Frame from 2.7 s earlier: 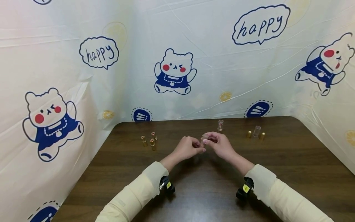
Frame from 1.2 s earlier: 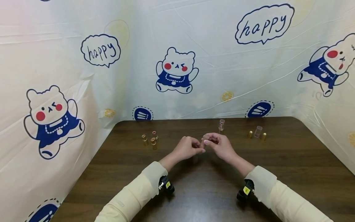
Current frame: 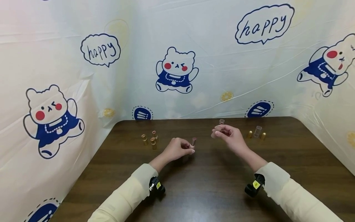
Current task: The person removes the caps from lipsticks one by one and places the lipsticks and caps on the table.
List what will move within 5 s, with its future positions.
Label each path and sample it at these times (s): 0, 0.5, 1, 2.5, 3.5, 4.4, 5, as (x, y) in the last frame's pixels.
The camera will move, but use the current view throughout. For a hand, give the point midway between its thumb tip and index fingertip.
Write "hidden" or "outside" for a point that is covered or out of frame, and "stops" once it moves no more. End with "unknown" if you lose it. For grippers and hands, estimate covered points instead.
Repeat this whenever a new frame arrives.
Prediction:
pale pink lipstick: (192, 146) (186, 142) (178, 141) (141, 127) (133, 131) (135, 135) (136, 137)
frosted pink lipstick cap: (214, 133) (218, 133) (221, 134) (235, 136) (240, 138) (237, 138) (237, 138)
left hand: (188, 151) (182, 147) (175, 146) (138, 129) (130, 135) (131, 139) (131, 142)
right hand: (210, 131) (214, 132) (218, 133) (232, 133) (236, 135) (233, 136) (234, 137)

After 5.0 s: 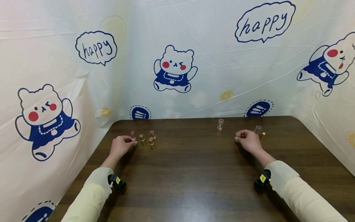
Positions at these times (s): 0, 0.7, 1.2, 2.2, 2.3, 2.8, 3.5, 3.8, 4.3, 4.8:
right hand: (233, 137) (233, 137) (233, 137) (230, 123) (229, 122) (222, 119) (217, 123) stops

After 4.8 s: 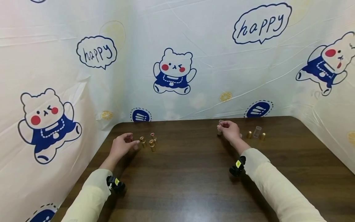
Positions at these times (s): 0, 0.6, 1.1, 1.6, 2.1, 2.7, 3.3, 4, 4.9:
rose gold lipstick: (219, 130) (217, 130) (213, 131) (211, 131) (208, 133) (203, 136) (201, 139) stops
clear lipstick cap: (220, 124) (218, 124) (214, 125) (213, 125) (210, 126) (206, 129) (204, 131) (204, 133) (204, 134)
left hand: (130, 138) (133, 132) (143, 129) (161, 128) (173, 130) (187, 136) (196, 140) (198, 142) (197, 144)
right hand: (215, 125) (212, 126) (208, 127) (206, 127) (203, 128) (199, 131) (197, 133) stops

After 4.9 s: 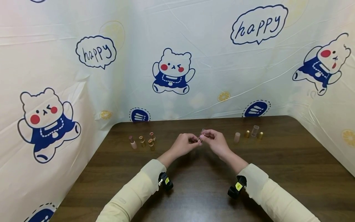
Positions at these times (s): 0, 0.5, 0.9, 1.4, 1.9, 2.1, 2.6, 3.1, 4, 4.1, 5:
rose gold lipstick: (200, 140) (199, 140) (199, 140) (198, 141) (195, 140) (195, 140) (194, 138) (193, 138) (187, 138) stops
clear lipstick cap: (203, 133) (203, 134) (203, 134) (205, 132) (209, 130) (209, 130) (214, 130) (216, 132) (217, 135) (217, 135) (216, 140)
left hand: (196, 143) (195, 144) (195, 144) (194, 145) (190, 145) (190, 145) (189, 143) (189, 143) (183, 142) stops
right hand: (196, 135) (196, 135) (196, 135) (198, 133) (203, 129) (204, 130) (208, 131) (210, 132) (212, 136) (212, 136) (210, 142)

